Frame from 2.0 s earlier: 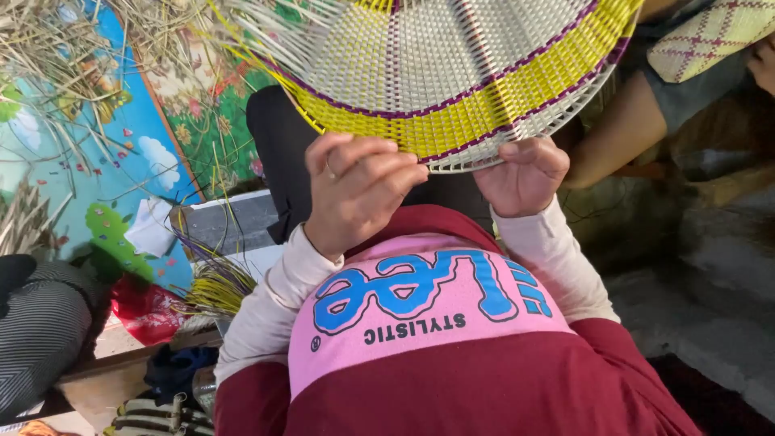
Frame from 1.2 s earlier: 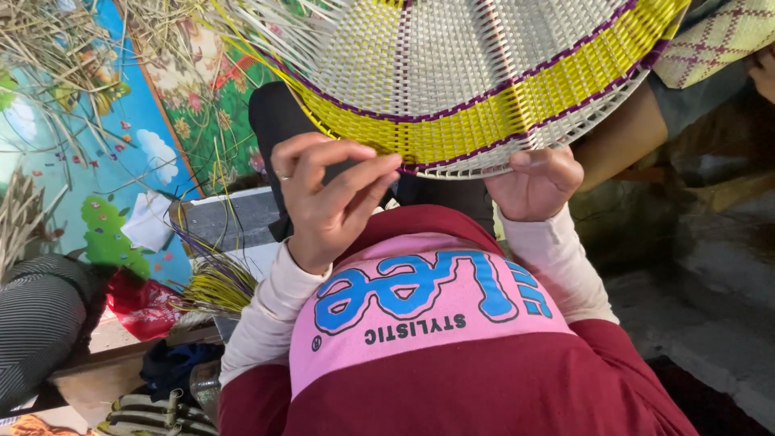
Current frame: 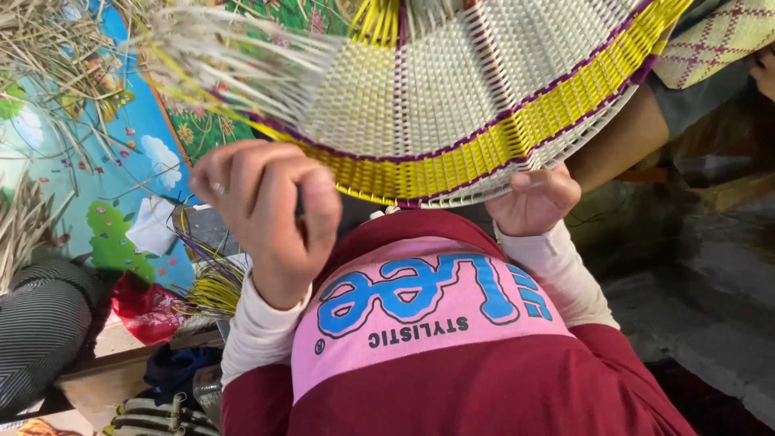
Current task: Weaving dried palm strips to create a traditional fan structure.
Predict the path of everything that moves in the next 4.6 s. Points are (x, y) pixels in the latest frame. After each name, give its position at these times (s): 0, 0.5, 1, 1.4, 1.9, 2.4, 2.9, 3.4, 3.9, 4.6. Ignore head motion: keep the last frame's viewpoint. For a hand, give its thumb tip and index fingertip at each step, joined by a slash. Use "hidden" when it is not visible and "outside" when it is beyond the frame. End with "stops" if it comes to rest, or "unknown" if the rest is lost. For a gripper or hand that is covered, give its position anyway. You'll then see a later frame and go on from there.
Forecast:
white, yellow and purple woven fan: (460, 97) (440, 104) (439, 107) (430, 108) (435, 106) (446, 101) (457, 101) (449, 102) stops
left hand: (326, 172)/(321, 177) (396, 150)/(405, 135) (382, 150)/(388, 145) (380, 163)/(388, 153) (388, 153)/(389, 134) (340, 178)/(333, 158) (372, 194)/(359, 190) (390, 164)/(398, 160) (386, 193)/(354, 186) (385, 176)/(373, 169)
right hand: (517, 192)/(526, 108) (498, 205)/(503, 128) (503, 207)/(501, 125) (499, 210)/(497, 129) (502, 210)/(501, 130) (517, 211)/(523, 125) (520, 214)/(535, 127) (512, 218)/(526, 139) (515, 213)/(528, 132) (511, 215)/(522, 137)

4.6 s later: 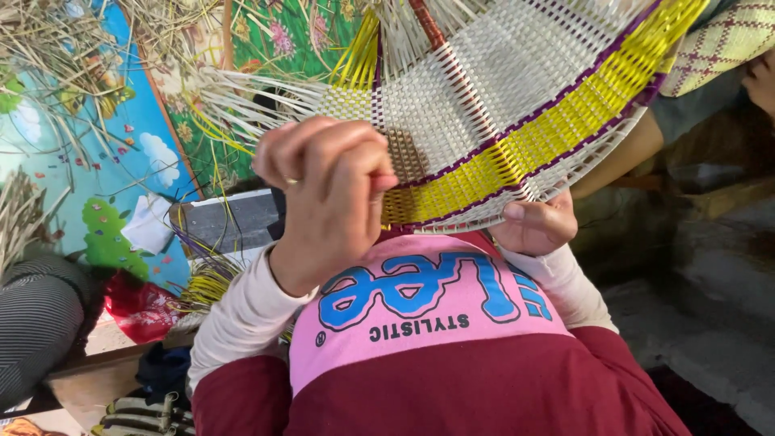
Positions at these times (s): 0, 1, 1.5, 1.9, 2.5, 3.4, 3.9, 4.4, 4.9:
white, yellow and purple woven fan: (451, 109) (448, 105) (489, 74) (428, 89) (421, 101) (451, 119) (420, 116) (411, 113) (410, 112)
left hand: (397, 173)/(385, 165) (408, 152)/(418, 140) (322, 182)/(298, 178) (408, 189)/(401, 142) (406, 205)/(409, 165) (408, 221)/(413, 180) (413, 204)/(423, 192) (414, 199)/(415, 190) (411, 198)/(414, 188)
right hand: (511, 219)/(524, 145) (507, 209)/(517, 133) (531, 182)/(538, 99) (499, 169)/(478, 119) (430, 176)/(425, 168) (497, 256)/(478, 226) (435, 157)/(440, 150) (409, 130)/(399, 129) (414, 120)/(409, 120)

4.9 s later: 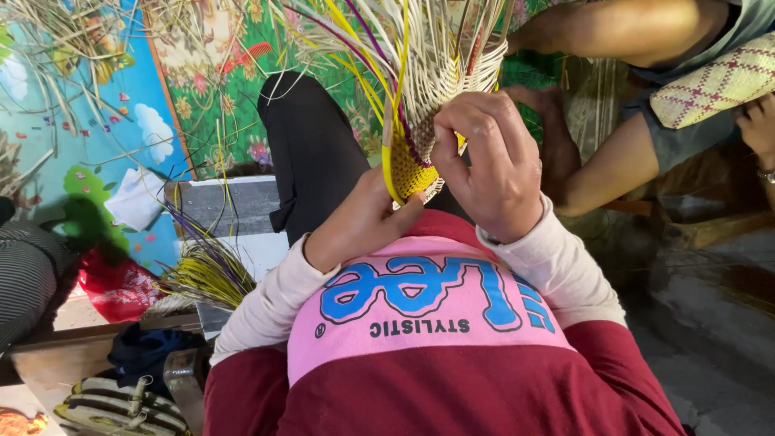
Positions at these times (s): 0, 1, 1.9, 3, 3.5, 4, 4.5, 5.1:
white, yellow and purple woven fan: (436, 109) (424, 100) (446, 131) (450, 145) (444, 147) (432, 172) (437, 173) (439, 168)
left hand: (426, 195)/(429, 186) (382, 196)/(372, 145) (442, 164)/(479, 125) (444, 136)/(467, 120) (446, 138)/(453, 124) (422, 123)/(425, 118) (473, 182)/(479, 175) (459, 174)/(476, 161)
right hand: (443, 116)/(439, 115) (505, 195)/(477, 135) (472, 218)/(478, 148) (456, 241)/(452, 201) (447, 244)/(435, 205) (476, 263)/(463, 202) (470, 275)/(458, 229) (466, 274)/(454, 231)

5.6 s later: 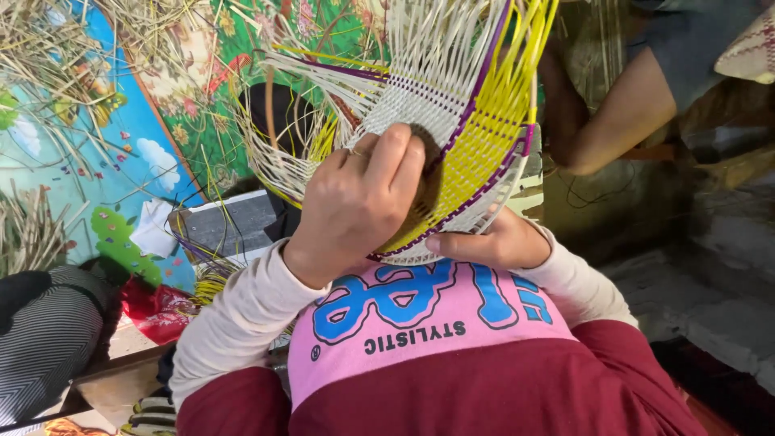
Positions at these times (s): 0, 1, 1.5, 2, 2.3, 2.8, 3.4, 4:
white, yellow and purple woven fan: (406, 151) (409, 164) (410, 164) (410, 173) (410, 176) (410, 176) (405, 153) (397, 162)
left hand: (401, 154)/(407, 134) (438, 185)/(454, 161) (410, 168)/(411, 162) (323, 176)/(320, 188) (380, 225)/(338, 243) (430, 284)/(440, 210) (444, 223)/(452, 161) (441, 199)/(449, 170)
right hand: (439, 249)/(421, 220) (458, 264)/(440, 227) (467, 265)/(446, 219) (482, 273)/(458, 226) (484, 276)/(457, 231) (483, 274)/(459, 223) (476, 254)/(454, 206) (464, 255)/(439, 211)

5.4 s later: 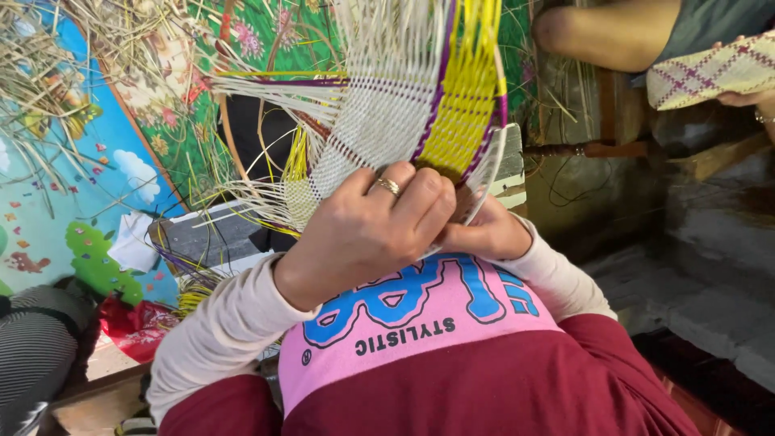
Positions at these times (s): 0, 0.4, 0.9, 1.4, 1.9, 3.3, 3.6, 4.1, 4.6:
white, yellow and purple woven fan: (375, 163) (408, 151) (426, 146) (436, 141) (425, 161) (436, 167) (425, 171) stops
left hand: (430, 189)/(439, 173) (343, 183)/(320, 169) (286, 197)/(249, 203) (290, 199)/(263, 198) (344, 153)/(333, 146) (302, 145)/(295, 154) (326, 166)/(335, 147) (331, 169)/(335, 157) (344, 171)/(346, 159)
right hand: (441, 243)/(424, 206) (498, 209)/(472, 136) (514, 194)/(493, 117) (522, 193)/(508, 118) (518, 208)/(500, 130) (525, 212)/(502, 132) (523, 213)/(493, 132) (523, 218)/(501, 132) (520, 216)/(494, 128)

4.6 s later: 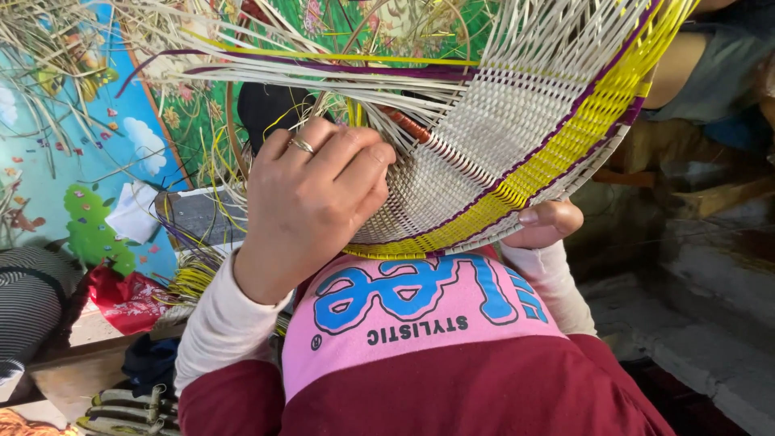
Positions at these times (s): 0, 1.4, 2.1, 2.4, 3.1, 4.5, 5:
white, yellow and purple woven fan: (454, 167) (455, 142) (416, 138) (404, 140) (408, 133) (417, 131) (426, 137)
left hand: (379, 158)/(385, 146) (304, 158)/(281, 164) (420, 169)/(398, 169) (428, 317)/(416, 286) (425, 179)/(422, 177) (416, 186)/(436, 151) (423, 194)/(449, 160)
right hand: (537, 224)/(524, 135) (534, 210)/(541, 123) (490, 206)/(470, 138) (489, 208)/(474, 127) (495, 224)/(467, 140) (502, 218)/(478, 130) (503, 202)/(483, 114)

